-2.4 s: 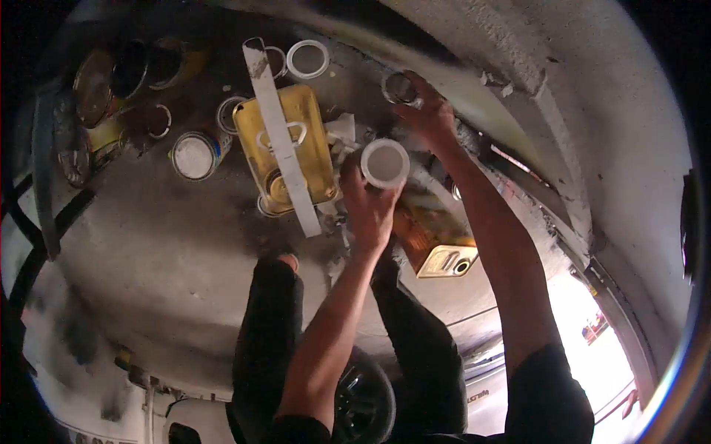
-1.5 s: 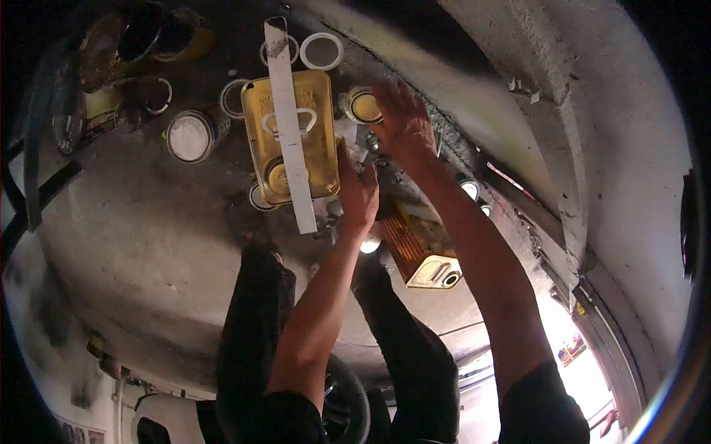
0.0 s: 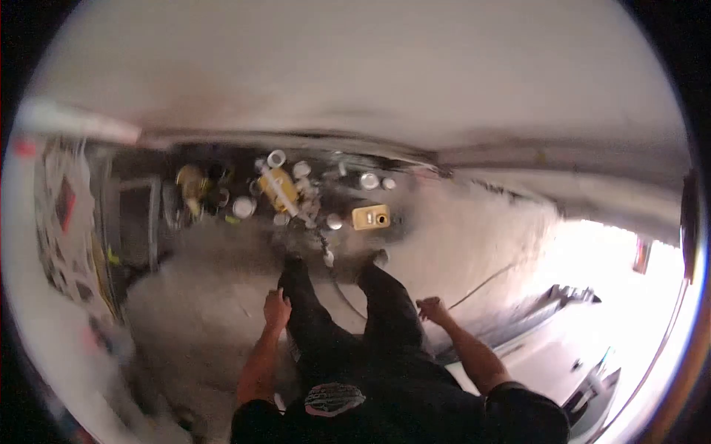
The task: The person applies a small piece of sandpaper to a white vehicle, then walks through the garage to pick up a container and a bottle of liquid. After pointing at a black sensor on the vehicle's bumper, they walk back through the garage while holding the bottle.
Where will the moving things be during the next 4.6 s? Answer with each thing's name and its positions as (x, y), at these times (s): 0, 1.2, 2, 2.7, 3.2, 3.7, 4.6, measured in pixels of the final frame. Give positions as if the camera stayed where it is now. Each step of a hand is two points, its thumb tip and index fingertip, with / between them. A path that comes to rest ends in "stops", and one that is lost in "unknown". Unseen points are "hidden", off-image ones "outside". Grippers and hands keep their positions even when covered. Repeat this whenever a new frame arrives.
left hand: (288, 294)/(281, 285) (517, 236)/(515, 230) (570, 247)/(568, 245) (604, 251)/(603, 250) (594, 250)/(593, 249) (612, 253)/(611, 253) (608, 262)/(607, 261)
right hand: (416, 301)/(416, 304) (520, 335)/(518, 334) (576, 302)/(574, 301) (580, 290)/(577, 290) (599, 284)/(598, 283) (594, 284)/(593, 284) (602, 285)/(600, 285)

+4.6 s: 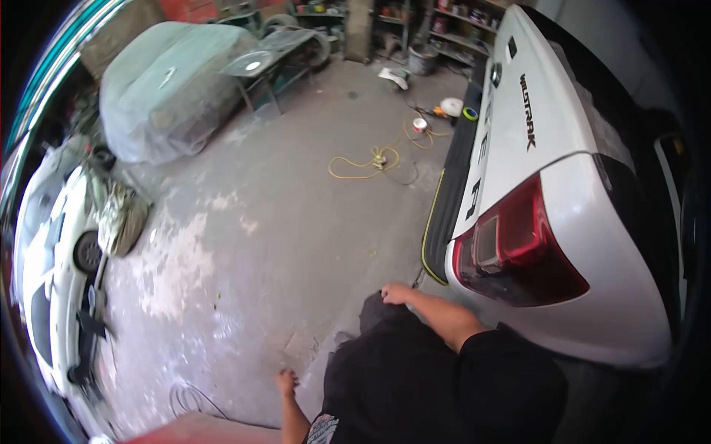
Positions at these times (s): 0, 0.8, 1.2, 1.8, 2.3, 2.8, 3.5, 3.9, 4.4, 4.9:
red and white plastic tub: (419, 125) (419, 125) (419, 125) (419, 125) (421, 125) (388, 77) (332, 40) (290, 57) (284, 68) (324, 35)
round white tub lid: (253, 65) (253, 65) (253, 65) (253, 65) (253, 65) (253, 65) (253, 65) (253, 65) (259, 64) (332, 19)
left hand: (291, 367)/(291, 365) (270, 167)/(268, 166) (283, 80)/(282, 81) (362, 69)/(360, 70) (369, 73)/(367, 74) (367, 73)/(365, 75) (329, 37)/(337, 41) (283, 51)/(289, 53) (274, 62)/(281, 65) (321, 28)/(329, 32)
right hand: (383, 296)/(382, 290) (332, 102)/(336, 103) (362, 125)/(371, 129) (408, 99)/(421, 101) (415, 118)/(427, 120) (387, 73)/(398, 72) (335, 32)/(333, 26) (292, 40)/(288, 36) (257, 64)/(251, 63) (327, 20)/(335, 18)

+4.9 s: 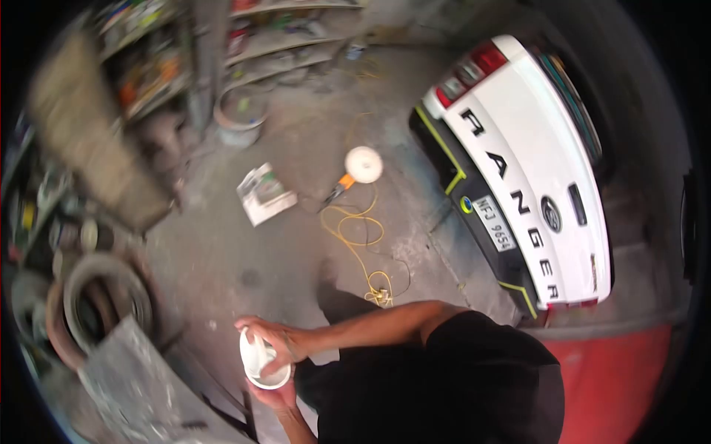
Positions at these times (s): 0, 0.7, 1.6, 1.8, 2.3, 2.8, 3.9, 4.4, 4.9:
red and white plastic tub: (269, 370) (386, 184) (401, 238) (399, 237) (396, 234) (393, 235) (395, 231) (396, 194) (386, 169)
round white tub lid: (256, 352) (396, 178) (405, 235) (404, 234) (401, 231) (397, 231) (398, 228) (402, 193) (398, 160)
left hand: (248, 377)/(259, 353) (376, 173)/(380, 177) (420, 127)/(415, 126) (421, 122)/(415, 122) (423, 127)/(414, 122) (422, 128)/(413, 120) (408, 124)/(399, 123) (363, 212)/(362, 216) (372, 154)/(385, 167)
right hand: (266, 373)/(252, 340) (395, 186)/(392, 164) (404, 240)/(403, 225) (402, 239)/(401, 224) (400, 235)/(397, 220) (396, 236)/(392, 221) (397, 233)/(396, 218) (398, 195)/(405, 182) (394, 163)/(399, 147)

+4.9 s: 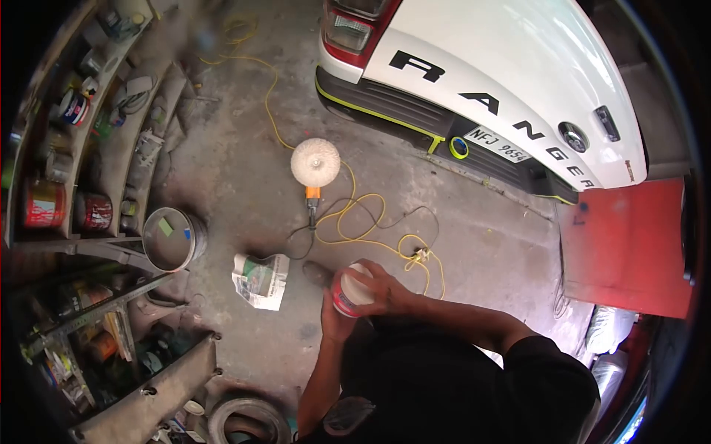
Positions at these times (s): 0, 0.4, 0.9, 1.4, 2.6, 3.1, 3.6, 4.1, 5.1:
red and white plastic tub: (351, 293) (390, 315) (375, 305) (361, 238) hidden hidden (354, 218) stops
round white tub lid: (358, 284) (401, 313) (377, 305) (366, 239) hidden hidden (357, 219) (355, 218) (352, 217)
left hand: (323, 285)/(347, 270) (366, 301)/(385, 289) (350, 292)/(371, 278) (345, 228)/(361, 220) unknown
right hand: (357, 308)/(347, 266) (395, 335)/(390, 295) (389, 306)/(380, 274) (361, 156)/(356, 130) (354, 134)/(351, 110) (349, 140)/(338, 119) (354, 137)/(352, 110) (348, 134)/(338, 116) (350, 136)/(349, 110)

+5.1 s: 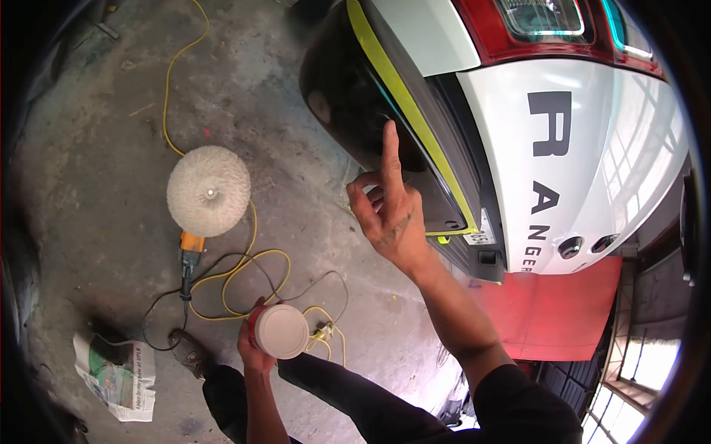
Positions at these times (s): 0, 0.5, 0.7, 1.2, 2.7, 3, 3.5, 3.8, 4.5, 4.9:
red and white plastic tub: (276, 330) (274, 329) (274, 331) hidden hidden hidden (275, 335) (272, 335) (303, 374) outside
round white tub lid: (282, 331) (279, 331) (279, 333) hidden hidden hidden (279, 336) (276, 335) (305, 372) outside
right hand: (360, 188)/(396, 124) (355, 192)/(382, 130) (351, 193)/(379, 128) (354, 186)/(385, 123) (357, 187)/(386, 124) (357, 190)/(385, 127) (357, 232)/(371, 179) (396, 266)/(427, 227) (375, 375)/(372, 354) outside

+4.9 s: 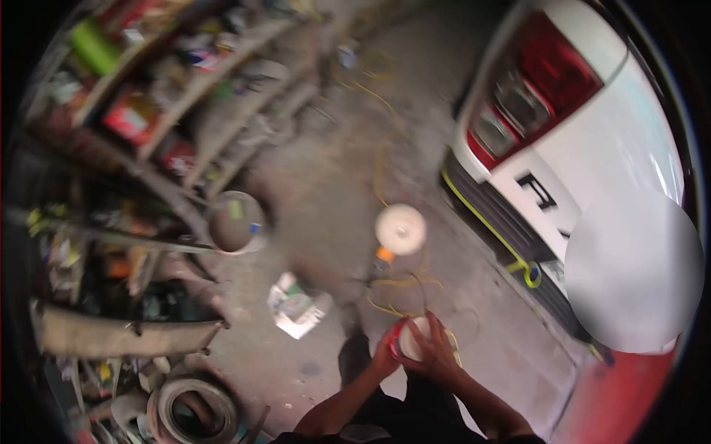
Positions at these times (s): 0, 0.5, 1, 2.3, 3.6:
red and white plastic tub: (409, 341) (395, 381) (395, 432) (201, 418) (232, 304)
round white tub lid: (417, 339) (401, 380) (404, 432) (202, 413) (239, 301)
left hand: (391, 325)/(406, 317) (377, 361)/(407, 358) (381, 428)/(406, 418) (158, 434)/(165, 417) (185, 292)/(206, 278)
right hand: (402, 358)/(410, 320) (415, 431)/(387, 432) outside outside (192, 345)/(179, 288)

